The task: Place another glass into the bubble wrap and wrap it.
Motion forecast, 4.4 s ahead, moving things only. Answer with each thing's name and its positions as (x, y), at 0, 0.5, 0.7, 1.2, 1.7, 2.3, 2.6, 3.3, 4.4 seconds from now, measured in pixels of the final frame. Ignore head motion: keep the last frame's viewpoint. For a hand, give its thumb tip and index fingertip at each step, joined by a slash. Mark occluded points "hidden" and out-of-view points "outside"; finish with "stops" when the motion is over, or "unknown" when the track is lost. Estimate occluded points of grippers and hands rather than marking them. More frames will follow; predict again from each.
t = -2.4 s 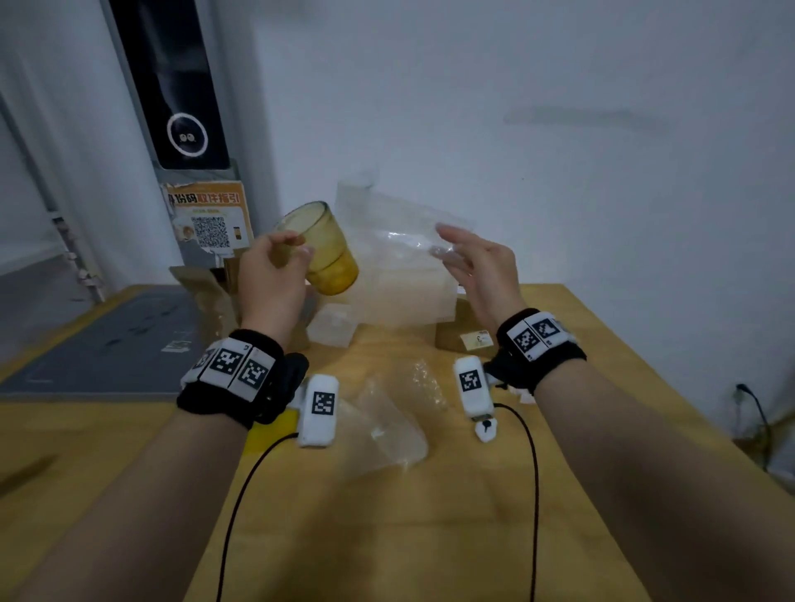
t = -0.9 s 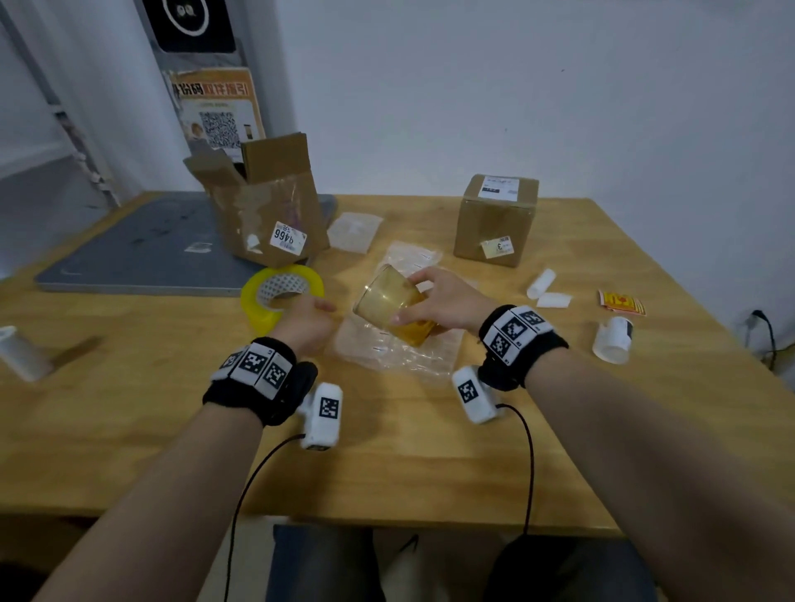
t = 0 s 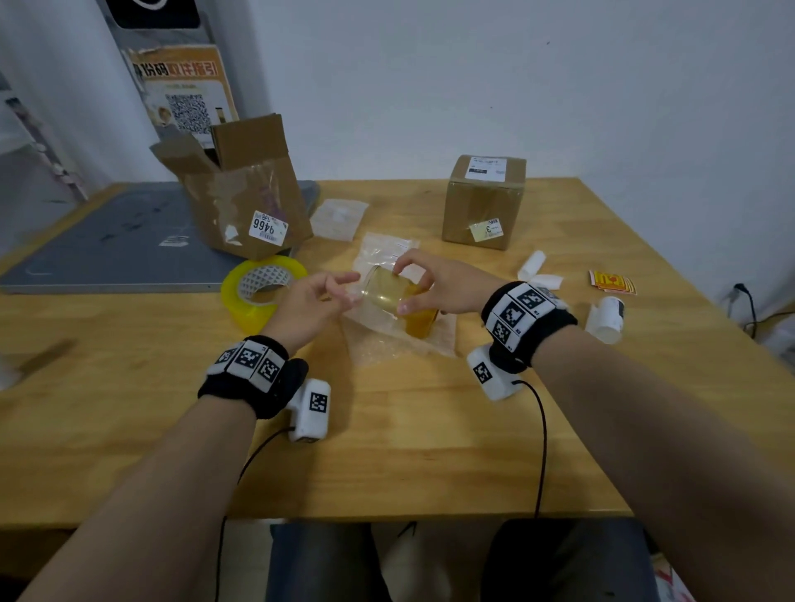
amber drinking glass: (399, 302) (387, 292) (385, 292) (391, 297) (404, 297) (398, 296) (403, 300) (406, 281) (401, 207)
clear bubble wrap sheet: (388, 298) (375, 297) (374, 298) (379, 305) (386, 304) (380, 298) (400, 302) (403, 285) (380, 180)
left hand: (358, 299)/(341, 306) (355, 284)/(337, 295) (354, 280)/(341, 293) (349, 291)/(336, 306) (345, 287)/(335, 305) (344, 278)/(320, 284) (397, 306)/(410, 285) (407, 251)/(409, 258) (409, 179)/(406, 197)
right hand: (395, 310)/(396, 277) (398, 332)/(393, 277) (384, 318)/(392, 281) (397, 304)/(390, 282) (408, 293)/(402, 278) (404, 324)/(404, 291) (406, 312)/(406, 280) (417, 304)/(414, 262) (415, 181)/(403, 210)

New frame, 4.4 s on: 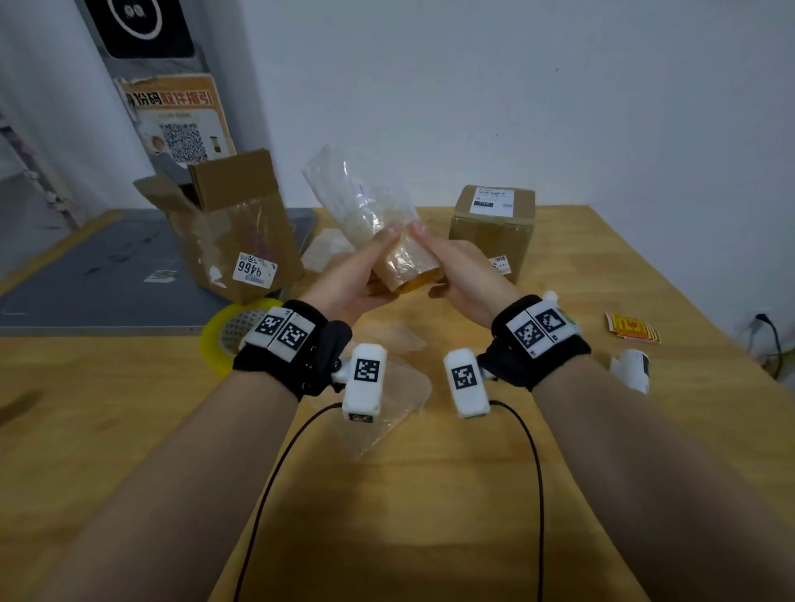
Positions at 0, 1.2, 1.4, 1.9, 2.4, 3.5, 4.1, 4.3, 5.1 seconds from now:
amber drinking glass: (397, 253) (403, 296) (406, 291) (413, 290) (406, 289) (391, 287) (410, 276) (431, 272) (432, 305)
clear bubble wrap sheet: (375, 223) (401, 269) (410, 262) (417, 280) (408, 280) (368, 277) (391, 272) (415, 292) (438, 332)
left hand: (406, 227)/(403, 242) (430, 304)/(413, 282) (434, 322)/(402, 281) (437, 332)/(406, 284) (434, 330)/(399, 274) (385, 257)/(413, 291) (365, 249)/(417, 254) (407, 269)/(422, 322) (461, 332)/(439, 286)
right hand: (414, 226)/(401, 255) (404, 232)/(439, 271) (413, 254)/(436, 282) (420, 270)/(429, 261) (430, 269)/(410, 279) (382, 317)/(391, 263) (422, 308)/(411, 241) (418, 309)/(426, 248) (418, 299)/(439, 306)

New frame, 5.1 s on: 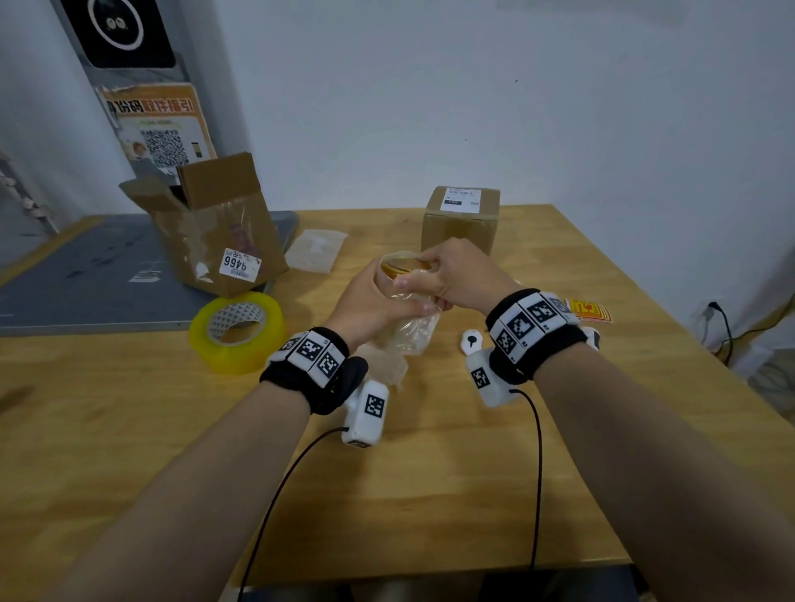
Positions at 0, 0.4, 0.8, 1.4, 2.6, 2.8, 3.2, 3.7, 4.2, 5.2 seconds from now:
amber drinking glass: (405, 288) (362, 277) (315, 265) (323, 275) (381, 330) (386, 336) (385, 348) (391, 348) (393, 345) (383, 341)
clear bubble wrap sheet: (411, 313) (369, 290) (325, 276) (333, 282) (386, 339) (391, 345) stops
clear bubble wrap sheet: (384, 365) (384, 365) (356, 371) (408, 259) (374, 315) (380, 323) (384, 340) (392, 338) (393, 336) (382, 333)
left hand: (431, 312)/(412, 272) (391, 281)/(367, 257) (350, 272)/(323, 244) (357, 277)/(331, 250) (410, 337)/(399, 297) (407, 347)/(398, 307) (356, 292)/(356, 249) (399, 316)/(392, 294) (426, 332)/(384, 296) (406, 361)/(377, 307)
right hand: (392, 282)/(411, 289) (397, 247)/(391, 248) (369, 365)/(392, 358) (440, 229)/(436, 242) (368, 311)/(357, 283) (368, 333)/(360, 299) (371, 343)/(375, 293) (386, 343)/(394, 315) (395, 356)/(387, 348) (363, 341)/(390, 300)

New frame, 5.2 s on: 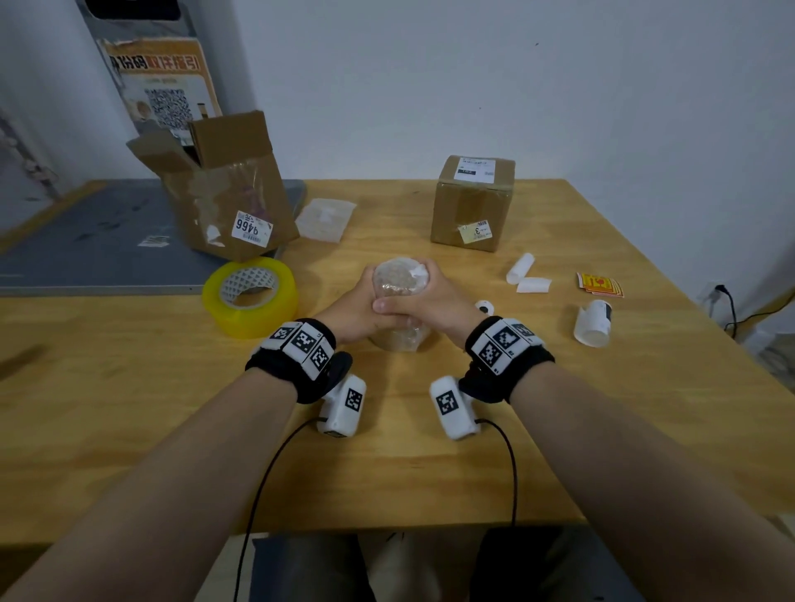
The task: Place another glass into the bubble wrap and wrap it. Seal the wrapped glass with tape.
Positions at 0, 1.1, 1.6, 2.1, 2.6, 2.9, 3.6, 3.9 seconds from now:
amber drinking glass: (400, 304) (400, 303) (415, 287) (422, 301) stops
clear bubble wrap sheet: (400, 295) (401, 299) (418, 277) (432, 292) stops
yellow tape roll: (250, 295) (333, 223) (427, 225) (427, 226) (467, 224) (466, 235) (490, 262) (498, 283)
left hand: (419, 328)/(389, 276) (321, 194)/(323, 206) (388, 207)/(406, 209) (400, 209)/(419, 218) (398, 203)/(425, 215) (401, 224)/(412, 229) (382, 232)/(391, 239) (375, 233)/(381, 237)
right hand: (376, 307)/(403, 268) (383, 304)/(406, 266) (380, 301)/(387, 282) (408, 259)/(415, 244) (441, 197)/(465, 225) (427, 205)/(469, 233) (426, 229)/(478, 221) (432, 242)/(496, 245)

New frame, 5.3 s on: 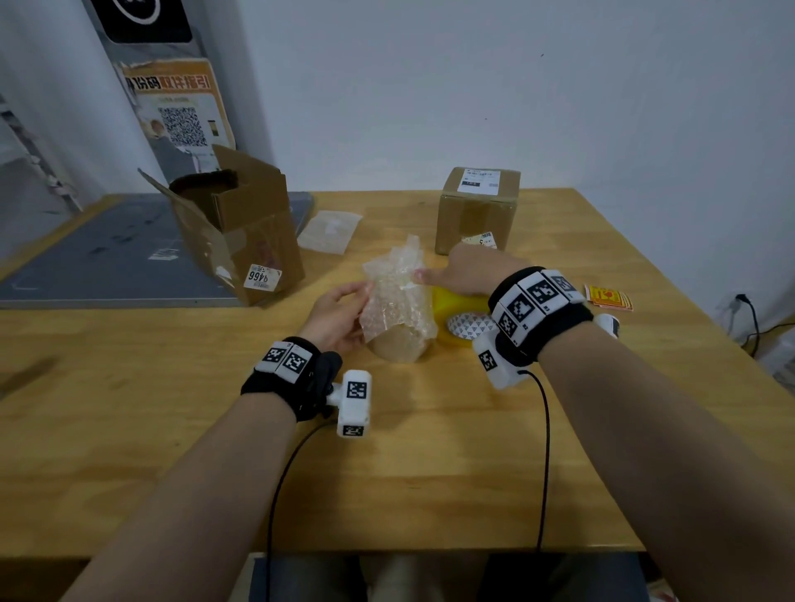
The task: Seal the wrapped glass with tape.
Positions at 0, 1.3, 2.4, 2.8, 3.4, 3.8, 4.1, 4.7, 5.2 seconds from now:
amber drinking glass: (399, 318) (401, 318) (389, 304) (390, 281) (386, 248) hidden hidden hidden hidden
clear bubble wrap sheet: (399, 329) (401, 328) (389, 316) (390, 292) (384, 263) hidden hidden hidden hidden
clear bubble wrap sheet: (397, 299) (405, 308) (393, 297) (395, 272) (387, 239) (389, 214) stops
yellow tape roll: (465, 315) (479, 317) (486, 264) (475, 257) (451, 251) (448, 249) (448, 249) (444, 284) (449, 250)
left hand: (373, 284)/(372, 287) (410, 319)/(407, 267) (401, 311)/(393, 262) (409, 292)/(393, 243) (393, 259)/(358, 201) (437, 220)/(438, 219) (427, 215)/(431, 197) (421, 263)/(420, 249) (425, 232)/(421, 218)
right hand: (414, 271)/(456, 286) (431, 272)/(469, 298) (491, 203)/(490, 226) (490, 202)/(482, 219) (459, 209)/(456, 219) (447, 208)/(446, 215) (444, 200)/(442, 207) (436, 257)/(439, 260) (435, 220)/(440, 227)

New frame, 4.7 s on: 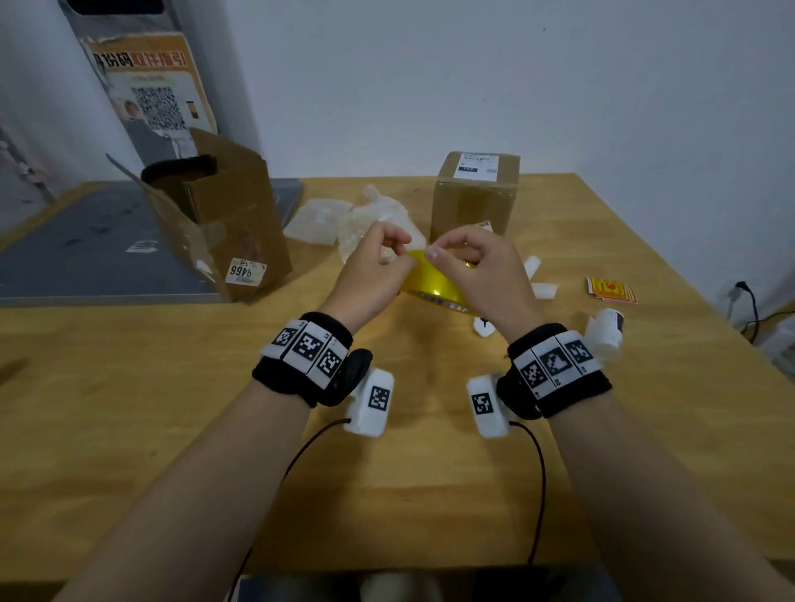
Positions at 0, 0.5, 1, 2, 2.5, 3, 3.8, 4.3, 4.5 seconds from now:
yellow tape roll: (439, 279) (444, 242) (427, 215) (420, 243) (412, 242) (409, 238) (429, 258) stops
left hand: (414, 257)/(413, 241) (418, 223)/(414, 207) (406, 188)/(405, 211) (424, 217)/(418, 225) (417, 211)/(418, 222) (410, 230)/(413, 223) (417, 215)/(437, 238) (412, 206)/(435, 225) (418, 214)/(433, 226)
right hand: (430, 251)/(433, 253) (429, 210)/(434, 217) (453, 180)/(449, 177) (440, 231)/(420, 216) (424, 219)/(419, 208) (426, 225)/(424, 215) (411, 234)/(446, 220) (416, 210)/(443, 220) (429, 215)/(432, 226)

